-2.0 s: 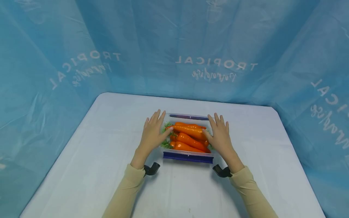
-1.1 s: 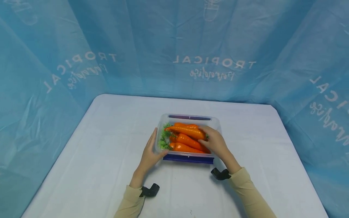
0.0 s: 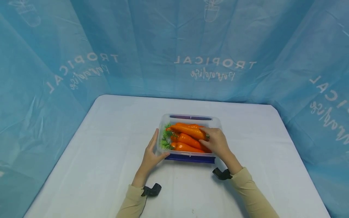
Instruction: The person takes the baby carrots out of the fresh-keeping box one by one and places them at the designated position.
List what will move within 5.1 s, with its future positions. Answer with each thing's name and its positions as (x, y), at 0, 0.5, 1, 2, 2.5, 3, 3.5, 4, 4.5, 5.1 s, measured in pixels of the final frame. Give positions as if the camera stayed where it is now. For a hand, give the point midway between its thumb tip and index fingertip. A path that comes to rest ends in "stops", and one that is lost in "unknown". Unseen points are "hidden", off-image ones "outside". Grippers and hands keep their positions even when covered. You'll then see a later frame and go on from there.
orange carrot with green top: (190, 131) (195, 121) (210, 115) (230, 119) (227, 124) (223, 130) (222, 131) stops
right hand: (195, 133) (199, 126) (214, 121) (231, 126) (229, 131) (224, 135) (223, 137) (223, 138) (226, 134) (226, 127)

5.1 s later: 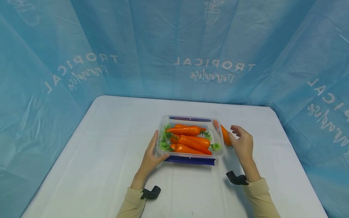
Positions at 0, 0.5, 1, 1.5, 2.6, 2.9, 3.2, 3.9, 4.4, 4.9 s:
orange carrot with green top: (192, 144) (192, 144) (192, 144) (192, 144) (191, 143) (190, 143) (190, 143) (190, 141) (191, 137) (194, 131)
right hand: (225, 129) (207, 129) (194, 132) (191, 135) (187, 142) (187, 143) (187, 144) (187, 141) (188, 138) (192, 133)

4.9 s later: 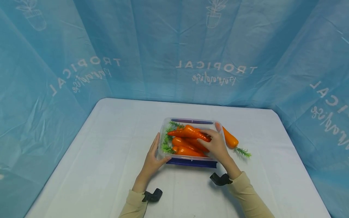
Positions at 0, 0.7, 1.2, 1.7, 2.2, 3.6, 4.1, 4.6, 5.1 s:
orange carrot with green top: (196, 133) (214, 123) (224, 119) (230, 118) (230, 119) (227, 130) (227, 130) (227, 130) (229, 133)
right hand: (194, 135) (212, 125) (223, 121) (228, 120) (229, 122) (225, 130) (224, 132) (226, 132) (228, 128)

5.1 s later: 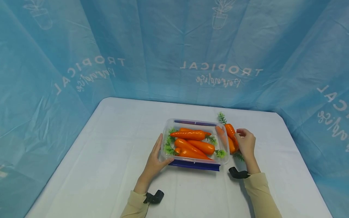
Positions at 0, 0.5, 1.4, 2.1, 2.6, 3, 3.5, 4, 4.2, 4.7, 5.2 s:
orange carrot with green top: (190, 135) (190, 135) (190, 135) (190, 135) (191, 135) (192, 133) (193, 134) (192, 130) (192, 130) (198, 124) (217, 120)
right hand: (231, 131) (226, 126) (206, 127) (197, 131) (196, 134) (196, 135) (197, 135) (196, 133) (196, 132) (203, 128) (221, 126)

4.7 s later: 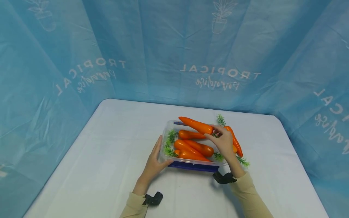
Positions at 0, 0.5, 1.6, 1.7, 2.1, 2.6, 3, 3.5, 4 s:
orange carrot with green top: (198, 126) (217, 122) (242, 131) (242, 131) (241, 133) (239, 136) stops
right hand: (203, 130) (220, 128) (243, 136) (244, 137) (243, 139) (240, 141) (239, 143) (239, 143) (242, 140)

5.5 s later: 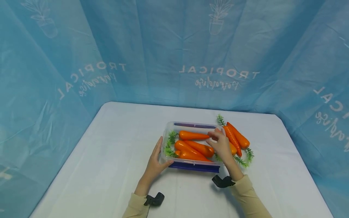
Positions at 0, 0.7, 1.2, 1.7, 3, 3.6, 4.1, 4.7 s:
orange carrot with green top: (200, 147) (200, 147) (199, 147) (199, 147) (199, 140) (215, 127) (229, 124) (241, 125)
right hand: (203, 136) (200, 142) (199, 146) (199, 147) (197, 139) (216, 129) (229, 126) (241, 128)

